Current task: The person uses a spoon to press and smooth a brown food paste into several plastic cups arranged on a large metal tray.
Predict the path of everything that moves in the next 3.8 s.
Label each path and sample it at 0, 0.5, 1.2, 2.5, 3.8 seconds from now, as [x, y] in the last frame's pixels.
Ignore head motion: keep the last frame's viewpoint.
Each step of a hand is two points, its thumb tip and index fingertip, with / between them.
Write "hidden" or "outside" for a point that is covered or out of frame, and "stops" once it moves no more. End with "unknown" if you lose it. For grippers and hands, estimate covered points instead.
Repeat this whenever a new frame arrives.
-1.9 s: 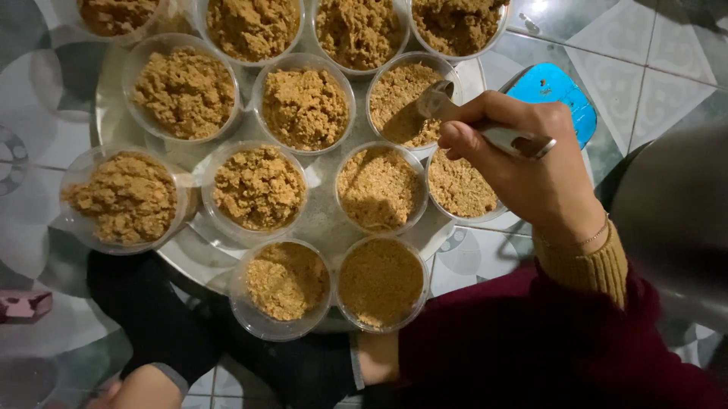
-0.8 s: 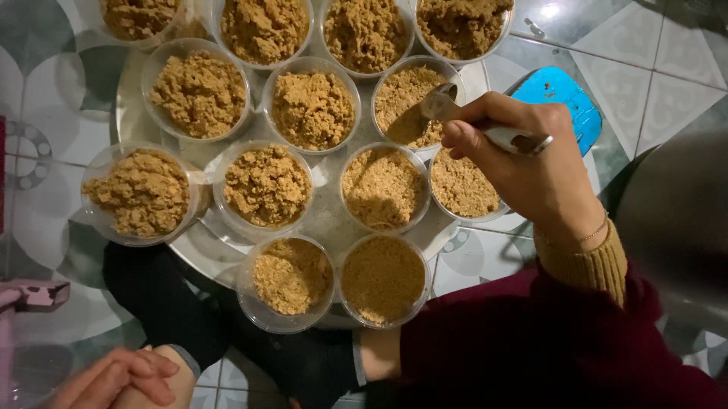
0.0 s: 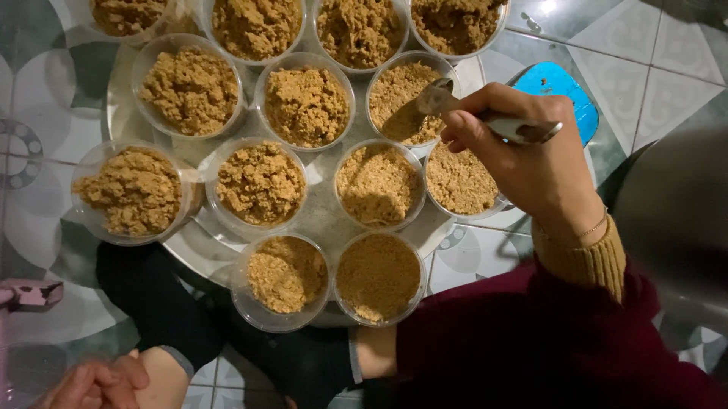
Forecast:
left hand: [85, 369]/[112, 388] [80, 372]/[111, 396] [74, 376]/[104, 408] [68, 379]/outside [61, 378]/[100, 392]

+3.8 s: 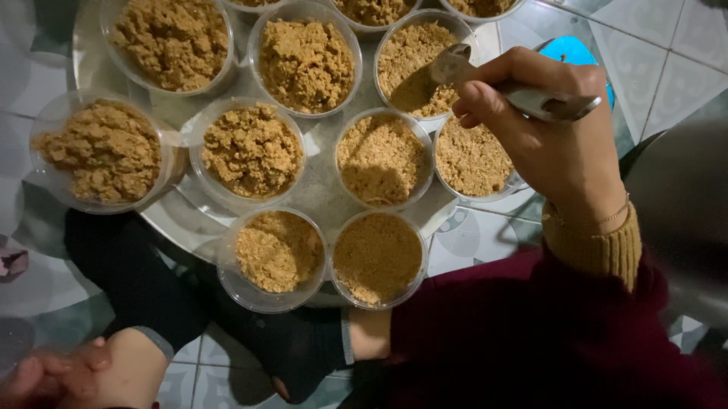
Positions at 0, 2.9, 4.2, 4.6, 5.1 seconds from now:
metal spoon: [505, 91] [519, 85] [616, 41] [571, 60] [585, 60]
right hand: [455, 92]/[468, 92] [470, 80]/[479, 85] [581, 19]/[560, 15] [544, 44]/[522, 48] [543, 40]/[522, 54]

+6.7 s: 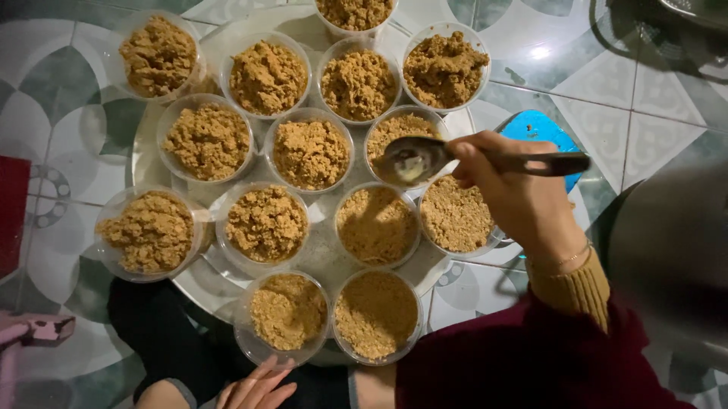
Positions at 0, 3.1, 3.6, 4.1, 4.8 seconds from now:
metal spoon: [478, 160] [529, 140] [435, 205] [325, 239] [330, 234]
left hand: [288, 379]/[287, 364] [294, 390]/[295, 381] outside/[298, 388] outside/[302, 377] outside/[298, 384]
right hand: [458, 152]/[449, 146] [539, 106]/[513, 139] [424, 179]/[413, 202] [312, 228]/[319, 249] [316, 240]/[309, 230]

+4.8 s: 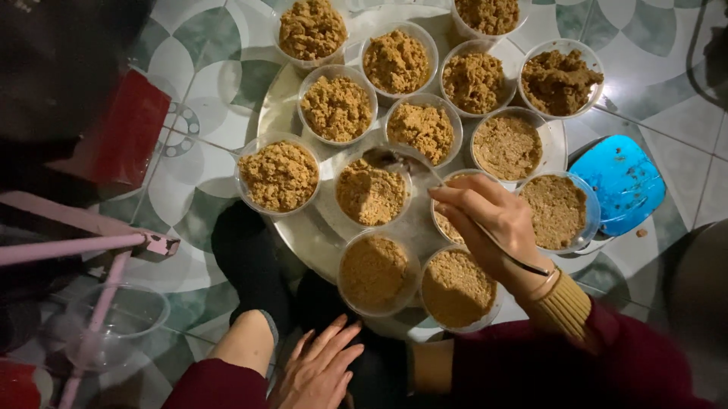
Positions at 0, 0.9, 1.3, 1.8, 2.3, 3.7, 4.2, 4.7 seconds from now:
metal spoon: [453, 201] [437, 201] [468, 190] [450, 188] [437, 190] [437, 200] [430, 194] [409, 199]
right hand: [439, 205]/[433, 196] [431, 209]/[420, 197] [467, 179]/[451, 186] [457, 169]/[440, 188] [451, 164]/[430, 183] [418, 193]/[421, 207] [411, 188]/[417, 200] [393, 188]/[409, 206]

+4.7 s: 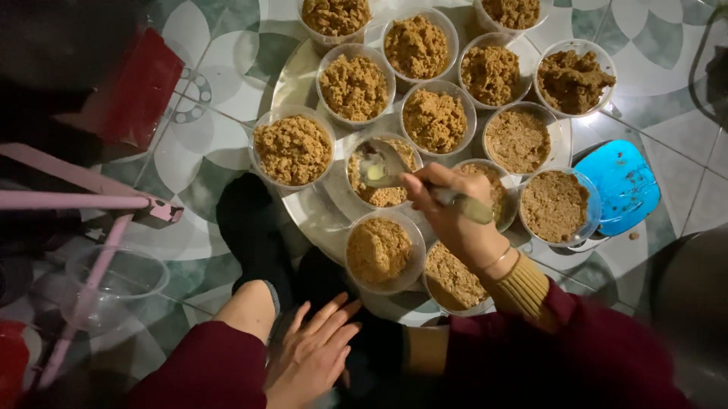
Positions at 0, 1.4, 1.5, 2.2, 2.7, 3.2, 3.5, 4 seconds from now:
metal spoon: [423, 185] [455, 195] [456, 195] [468, 190] [456, 181] [510, 178] [567, 189] [530, 234]
large round metal tray: [423, 155] [423, 155] [423, 155] [423, 155] [423, 155] [429, 146] [433, 147] [449, 155]
left hand: [347, 352]/[356, 329] [361, 319]/[363, 301] [360, 318]/[362, 300] [287, 372]/[292, 353] [200, 276]/[201, 262] [301, 202]/[299, 207] [308, 212]/[310, 213] [325, 274]/[323, 284]
right hand: [407, 173]/[421, 193] [447, 199]/[438, 185] [448, 194]/[439, 182] [455, 191]/[447, 180] [442, 195]/[430, 182] [487, 186]/[480, 170] [571, 175]/[551, 175] [540, 215]/[519, 231]

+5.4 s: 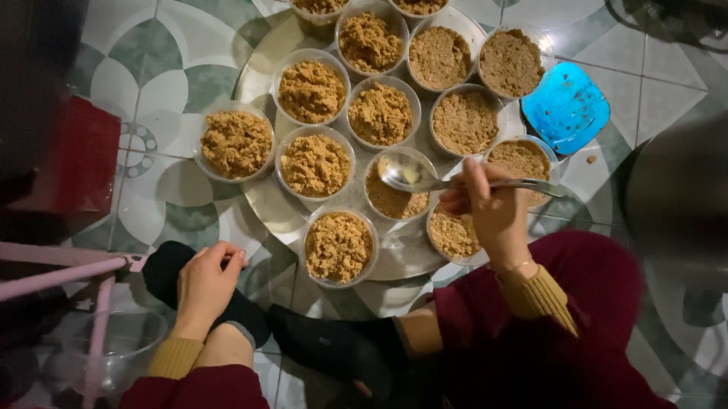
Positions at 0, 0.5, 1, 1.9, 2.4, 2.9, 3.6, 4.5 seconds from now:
metal spoon: [466, 183] [467, 181] [450, 116] [446, 125] [441, 115] [439, 104] [432, 86] [459, 108]
left hand: [243, 256]/[241, 261] [242, 252]/[239, 257] [235, 250]/[233, 252] [192, 312]/[187, 308] [210, 289]/[230, 288] [207, 285]/[224, 284] [203, 287]/[219, 287] [201, 290]/[216, 286]
right hand: [473, 156]/[458, 180] [467, 155]/[456, 182] [450, 106]/[443, 114] [438, 118]/[430, 119] [429, 106]/[423, 114] [431, 88]/[422, 105] [425, 60]/[418, 93] [472, 81]/[450, 101]

